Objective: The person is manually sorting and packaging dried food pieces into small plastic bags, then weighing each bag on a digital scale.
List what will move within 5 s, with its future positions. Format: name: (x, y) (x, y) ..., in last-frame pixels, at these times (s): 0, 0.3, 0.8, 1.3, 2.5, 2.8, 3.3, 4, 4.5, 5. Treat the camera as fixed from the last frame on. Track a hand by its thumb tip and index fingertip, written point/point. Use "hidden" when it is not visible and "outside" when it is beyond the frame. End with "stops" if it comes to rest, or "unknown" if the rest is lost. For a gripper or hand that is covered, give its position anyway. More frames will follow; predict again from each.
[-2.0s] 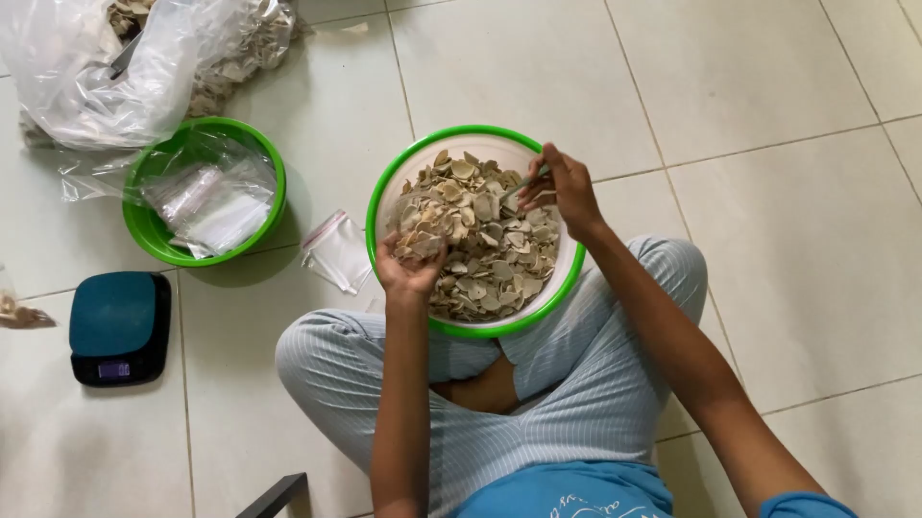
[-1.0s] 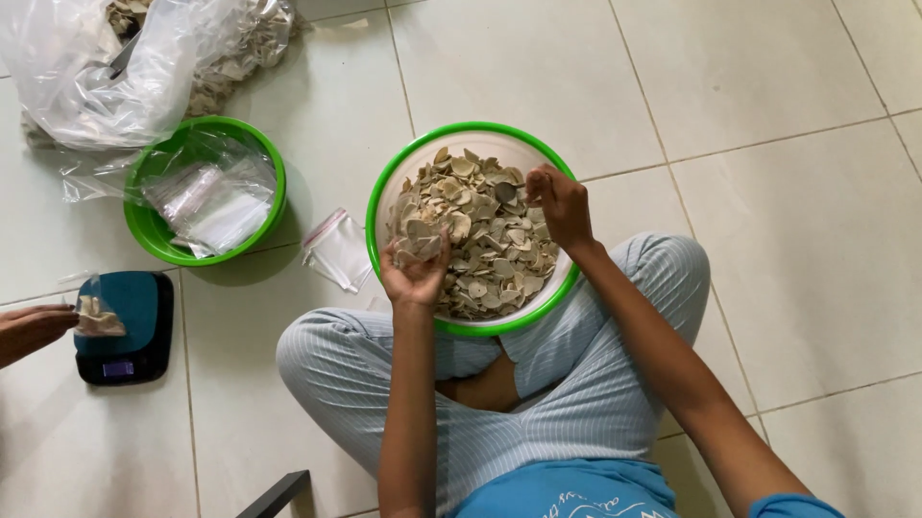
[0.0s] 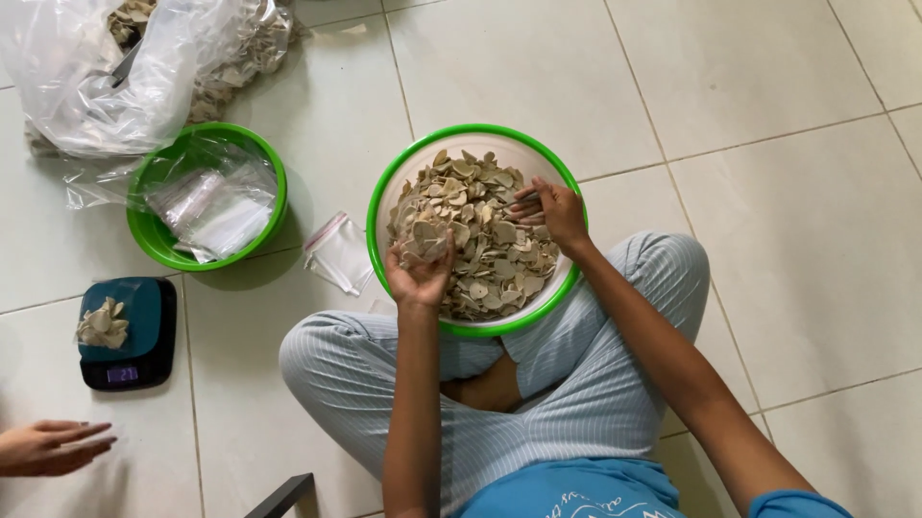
metal spoon: (524, 200) (527, 194) (495, 150) (462, 166) (541, 221) (537, 224) (531, 232) (459, 169) (488, 155) (515, 212)
small clear zip bag: (424, 237) (420, 237) (428, 231) (435, 219) (439, 203) (432, 204) (425, 209) (444, 219) (441, 226) (433, 236)
left hand: (403, 240)/(416, 232) (398, 240)/(410, 233) (404, 229)/(416, 226) (430, 222)/(435, 206) (432, 226)/(425, 239) (427, 223)/(418, 237) (434, 227)/(415, 215) (451, 237)/(427, 210) (413, 227)/(424, 214) (397, 237)/(402, 224)
right hand: (539, 176)/(517, 196) (546, 170)/(522, 188) (524, 102)/(499, 135) (500, 145)/(483, 164) (541, 194)/(540, 220) (537, 202)/(538, 224) (529, 203)/(526, 229) (486, 149)/(472, 151) (547, 125)/(522, 148) (571, 164)/(541, 197)

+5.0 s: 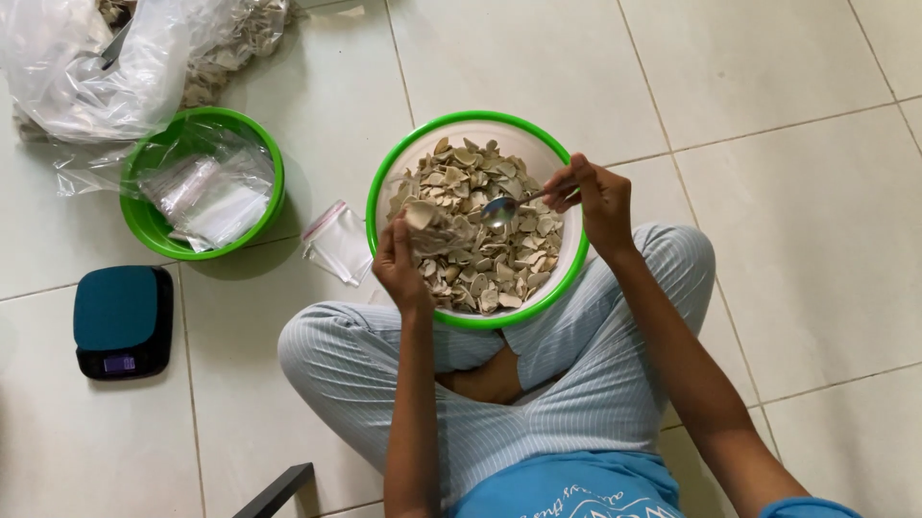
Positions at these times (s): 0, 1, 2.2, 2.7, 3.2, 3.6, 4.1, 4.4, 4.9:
metal spoon: (520, 203) (533, 258) (537, 270) (539, 268) (544, 265) (540, 264) (462, 232) (436, 243) (438, 239)
small clear zip bag: (435, 227) (115, 312) (78, 311) (78, 311) (118, 290) (105, 288) (179, 242) (276, 238) (356, 243)
left hand: (399, 228)/(403, 214) (75, 312)/(88, 306) (227, 287)/(251, 276) (202, 285)/(194, 278) (150, 275)/(57, 310) (115, 290)/(104, 303) (201, 238)/(169, 251) (311, 250)/(256, 239) (372, 269)/(336, 239)
right hand: (579, 155)/(547, 188) (570, 217)/(557, 241) (568, 218)/(559, 246) (569, 217)/(561, 243) (572, 217)/(565, 243) (570, 219)/(560, 241) (507, 202)/(492, 222) (460, 215)/(453, 232) (468, 198)/(458, 226)

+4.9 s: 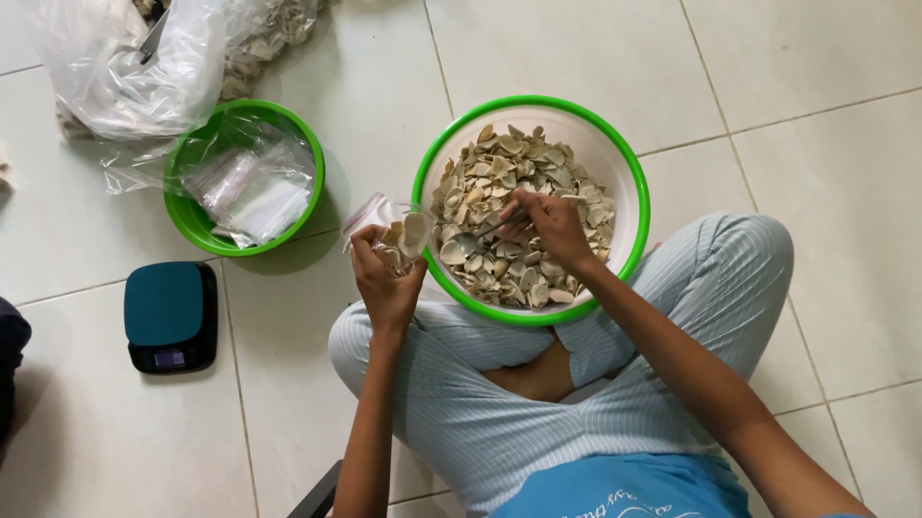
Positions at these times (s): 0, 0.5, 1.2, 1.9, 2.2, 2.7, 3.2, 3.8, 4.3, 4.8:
metal spoon: (487, 233) (426, 192) (456, 222) (498, 232) (514, 231) (517, 233) (520, 234) (546, 229) (564, 226) (582, 219)
small clear zip bag: (403, 239) (415, 232) (168, 280) (153, 285) (157, 283) (149, 287) (157, 286) (100, 183) (390, 149) (394, 168)
left hand: (418, 265)/(382, 235) (436, 254)/(395, 226) (205, 272)/(151, 292) (188, 278)/(140, 304) (188, 275)/(126, 301) (185, 270)/(121, 291) (170, 291)/(149, 291) (96, 201)/(97, 206) (387, 151)/(379, 146) (400, 231)/(375, 229)
right hand: (518, 190)/(507, 220) (458, 147)/(455, 180) (545, 171)/(522, 204) (577, 189)/(562, 210) (594, 187)/(577, 209) (595, 190)/(578, 213) (600, 190)/(582, 212) (625, 194)/(601, 217) (633, 200)/(600, 227) (641, 199)/(604, 222)

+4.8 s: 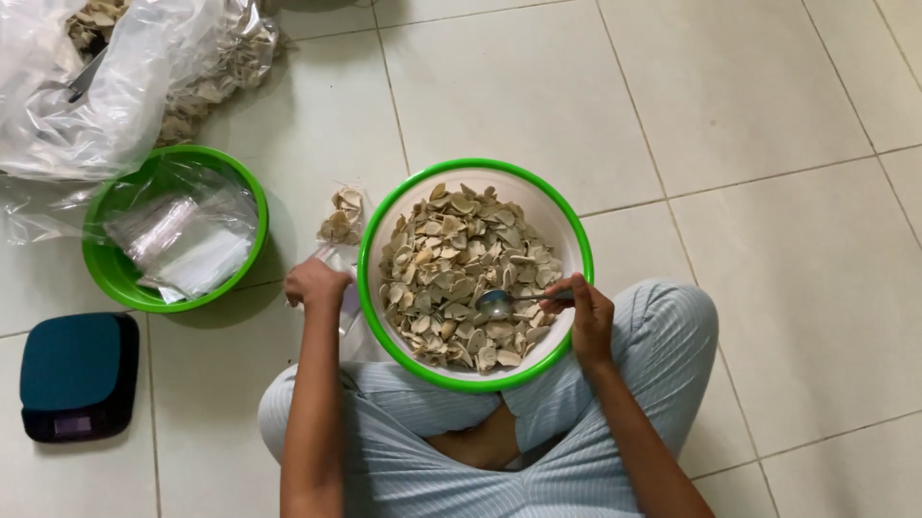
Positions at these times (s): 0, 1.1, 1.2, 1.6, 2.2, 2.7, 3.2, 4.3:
metal spoon: (520, 301) (548, 342) (548, 342) (548, 342) (548, 342) (548, 342) (513, 334) (532, 303)
small clear zip bag: (329, 268) (485, 325) (489, 331) (486, 357) (476, 351) (463, 366) (407, 340) (400, 351)
left hand: (348, 281)/(321, 278) (508, 358)/(452, 303) (507, 361)/(456, 301) (480, 357)/(455, 313) (441, 330)/(451, 327) (368, 382)/(399, 328) (365, 336)/(380, 336) (362, 348)/(374, 352)
right hand: (580, 274)/(546, 292) (503, 327)/(488, 314) (509, 334)/(488, 298) (492, 374)/(464, 338) (494, 370)/(481, 350) (478, 447)/(444, 361) (508, 323)/(509, 309) (543, 301)/(553, 298)

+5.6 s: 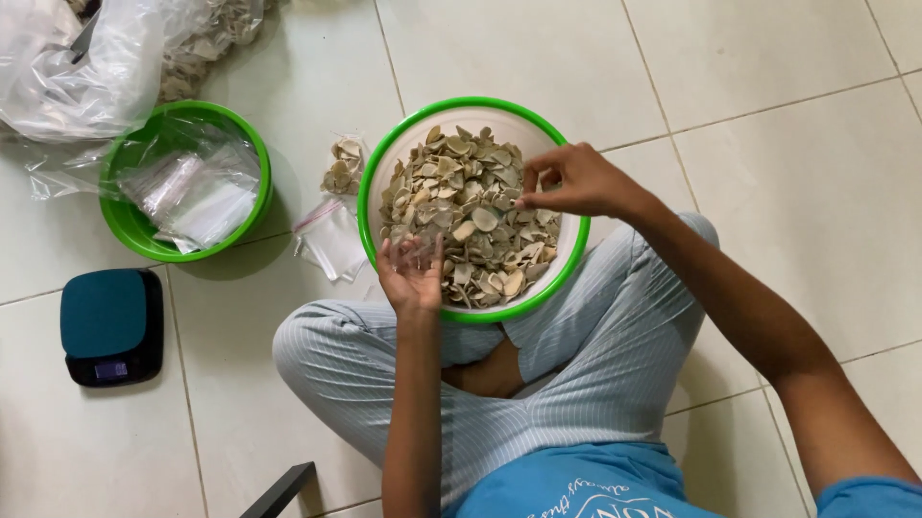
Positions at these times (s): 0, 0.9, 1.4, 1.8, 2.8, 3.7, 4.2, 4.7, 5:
metal spoon: (507, 210) (522, 193) (513, 196) (514, 242) (477, 175) (522, 238) (477, 191) (527, 181) (530, 210)
small clear zip bag: (413, 255) (411, 252) (420, 247) (417, 249) (425, 242) (418, 249) (429, 242) (419, 240) (423, 246)
left hand: (389, 241)/(399, 251) (391, 246)/(401, 261) (397, 247)/(405, 261) (396, 248)/(404, 257) (402, 232)/(410, 246) (391, 246)/(400, 257) (406, 240)/(416, 251) (393, 241)/(410, 241) (397, 242)/(417, 236)
right hand: (519, 207)/(529, 205) (539, 204)/(536, 196) (532, 212)/(522, 203) (519, 241)/(526, 239) (508, 173)/(494, 155) (523, 246)/(530, 241) (498, 184)/(503, 179) (547, 175)/(547, 167) (536, 211)/(539, 205)

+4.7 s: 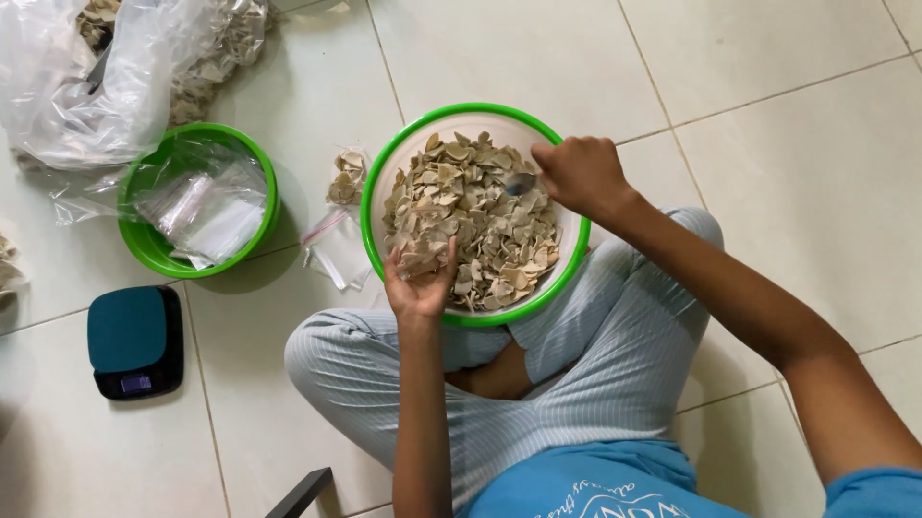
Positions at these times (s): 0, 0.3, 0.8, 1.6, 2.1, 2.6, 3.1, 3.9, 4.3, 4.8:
metal spoon: (526, 181) (532, 209) (503, 239) (466, 183) (532, 213) (522, 254) (523, 242) (487, 185) (461, 206) (522, 201)
small clear zip bag: (422, 245) (426, 250) (428, 247) (435, 239) (431, 237) (437, 239) (428, 243) (454, 243) (457, 236) (442, 234)
left hand: (397, 247)/(414, 245) (401, 247)/(420, 240) (402, 247)/(417, 249) (410, 237)/(433, 237) (409, 243)/(425, 236) (410, 239)/(431, 236) (405, 250)/(421, 245) (428, 236)/(449, 233) (429, 234)/(452, 229) (411, 241)/(435, 228)
right hand: (546, 174)/(546, 166) (538, 210)/(541, 204) (506, 247)/(512, 245) (475, 182)/(478, 174) (546, 197)/(550, 193) (525, 257)/(528, 253) (521, 244)/(526, 244) (494, 182)/(498, 178) (485, 191)/(491, 184) (540, 191)/(548, 187)

